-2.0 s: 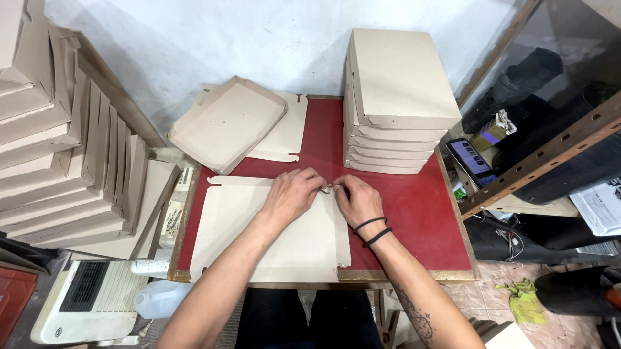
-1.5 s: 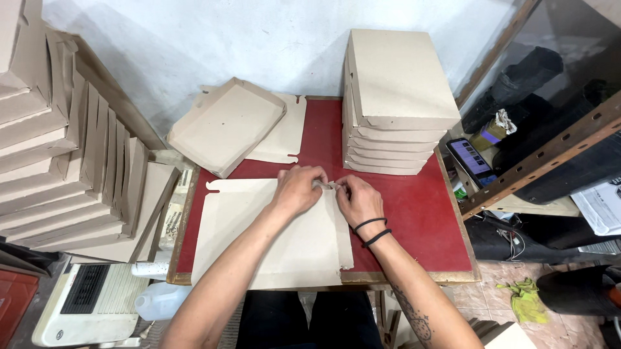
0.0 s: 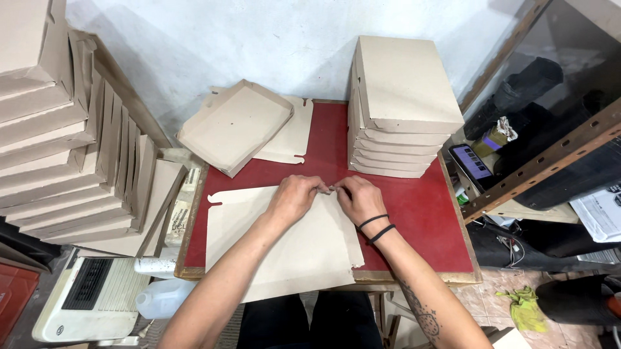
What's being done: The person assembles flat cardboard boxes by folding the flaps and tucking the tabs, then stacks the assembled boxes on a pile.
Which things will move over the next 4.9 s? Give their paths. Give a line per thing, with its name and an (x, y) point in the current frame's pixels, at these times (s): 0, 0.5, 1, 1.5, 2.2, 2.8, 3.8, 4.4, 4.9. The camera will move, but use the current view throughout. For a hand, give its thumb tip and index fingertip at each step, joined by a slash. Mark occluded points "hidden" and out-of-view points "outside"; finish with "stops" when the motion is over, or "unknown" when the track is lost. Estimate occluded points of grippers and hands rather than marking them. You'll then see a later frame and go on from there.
cardboard box base with corner tabs: (281, 240) (280, 241) (293, 241) (293, 252) (294, 255) (289, 254) (286, 251) stops
left hand: (315, 189)/(325, 190) (315, 189)/(320, 190) (320, 204)/(318, 194) (312, 253)/(320, 236) (314, 191)/(316, 181) (311, 191)/(312, 192) (308, 189)/(312, 193) (307, 191)/(310, 198) (305, 192)/(311, 198)
right hand: (339, 191)/(338, 187) (331, 194)/(334, 193) (351, 203)/(359, 204) (339, 202)/(342, 193) (335, 192)/(335, 187) (334, 192)/(334, 189) (331, 192)/(330, 187) (329, 193)/(330, 192) (325, 194)/(328, 193)

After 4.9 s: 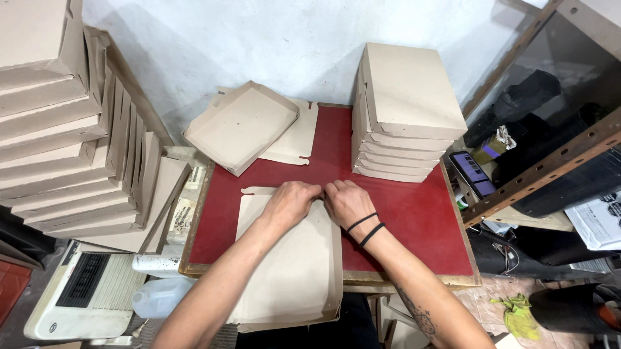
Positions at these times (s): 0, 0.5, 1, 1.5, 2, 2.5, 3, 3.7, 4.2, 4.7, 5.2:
cardboard box base with corner tabs: (288, 254) (288, 253) (295, 259) (294, 257) (291, 255) (273, 225) (280, 225) (283, 225) stops
left hand: (311, 194)/(317, 200) (313, 193)/(315, 194) (308, 191)/(312, 193) (314, 190)/(315, 189) (317, 206)/(314, 194) (318, 221)/(321, 210) (315, 199)/(318, 183) (319, 191)/(323, 187) stops
right hand: (330, 197)/(333, 195) (329, 195)/(332, 194) (329, 194)/(330, 195) (330, 191)/(332, 192) (343, 205)/(344, 196) (343, 212)/(343, 205) (340, 192)/(339, 185) (343, 188)/(342, 185) stops

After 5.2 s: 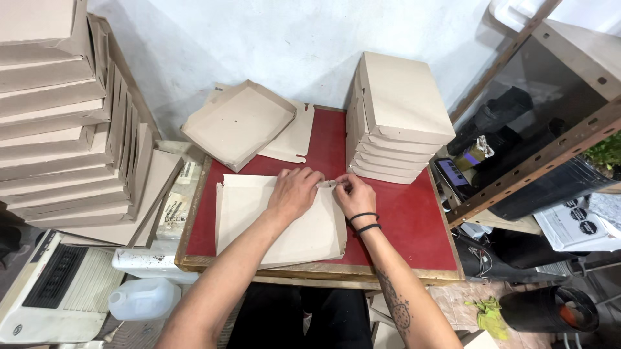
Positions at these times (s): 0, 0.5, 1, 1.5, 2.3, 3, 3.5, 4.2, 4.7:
left hand: (318, 185)/(318, 181) (318, 185)/(319, 183) (320, 184)/(320, 181) (323, 182)/(324, 181) (320, 185)/(323, 183) (311, 286)/(310, 294) (308, 298)/(316, 301) (305, 308)/(310, 320) (306, 307)/(309, 319)

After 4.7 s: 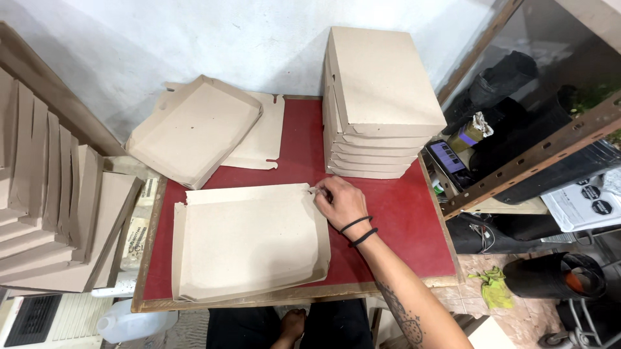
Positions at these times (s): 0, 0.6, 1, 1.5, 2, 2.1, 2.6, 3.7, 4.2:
cardboard box base with corner tabs: (251, 240) (255, 240) (255, 241) (255, 242) (257, 243) (256, 243) (257, 243) (262, 249) (268, 262)
left hand: (303, 311)/(307, 322) (314, 334)/(317, 340) (299, 197)/(300, 184) (295, 194)/(296, 196) (295, 196)/(298, 198) (295, 196)/(299, 198) (294, 195)/(299, 195) (293, 195)/(296, 195) (285, 198)/(289, 195)
right hand: (322, 194)/(319, 193) (323, 191)/(317, 189) (321, 194)/(318, 189) (321, 192)/(319, 189) (318, 194)/(315, 191) (316, 194)/(314, 191) (316, 195)/(317, 194) (311, 195)/(315, 199) (310, 198)/(312, 198)

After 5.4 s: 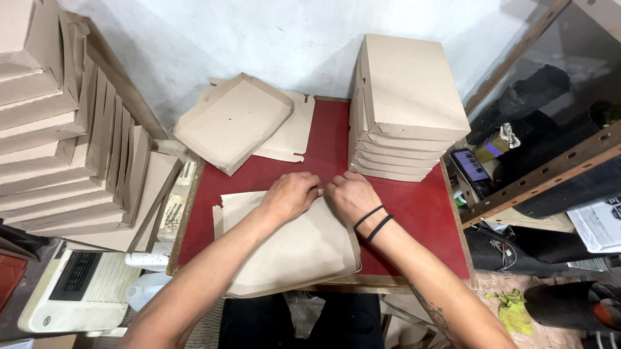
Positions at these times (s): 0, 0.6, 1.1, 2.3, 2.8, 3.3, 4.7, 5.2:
cardboard box base with corner tabs: (288, 239) (286, 236) (288, 240) (289, 220) (298, 219) (294, 205) (284, 206) (283, 201)
folded cardboard box lid: (233, 121) (233, 121) (233, 121) (236, 114) (253, 122) (253, 110) (296, 138) (309, 117)
left hand: (315, 191)/(317, 190) (319, 188)/(319, 186) (322, 187)/(322, 185) (248, 154)/(250, 147) (248, 163)/(253, 158) (234, 150)/(236, 145) (280, 171)/(276, 174) (297, 232)/(296, 214)
right hand: (334, 194)/(334, 194) (337, 190)/(335, 184) (333, 189)/(333, 183) (345, 190)/(342, 183) (357, 189)/(353, 181) (359, 194)/(356, 184) (341, 188)/(345, 135) (366, 158)/(365, 129)

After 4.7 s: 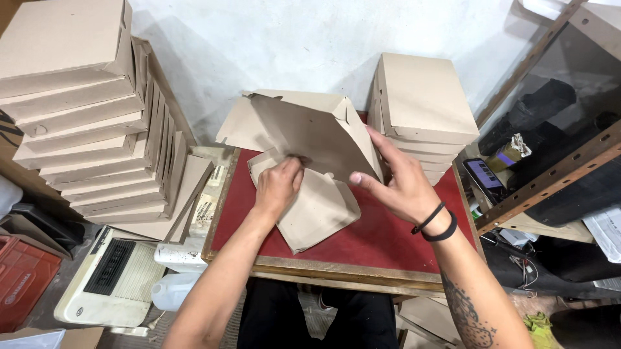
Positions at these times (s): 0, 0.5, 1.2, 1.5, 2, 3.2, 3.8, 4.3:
cardboard box base with corner tabs: (305, 199) (304, 193) (313, 189) stops
folded cardboard box lid: (318, 136) (330, 118) (319, 142) (319, 152) (316, 170) (322, 172) (322, 170) (330, 168)
left hand: (302, 167)/(299, 170) (316, 221)/(315, 205) (311, 241)/(309, 239) (307, 230)/(304, 228) (302, 221)/(295, 216) (290, 221)/(287, 216) stops
right hand: (358, 170)/(362, 127) (380, 152)/(379, 126) (364, 168)/(353, 143) (361, 175)/(348, 153) (346, 214)/(329, 193) (354, 218)/(334, 201) (354, 217)/(340, 197) (365, 214)/(350, 196)

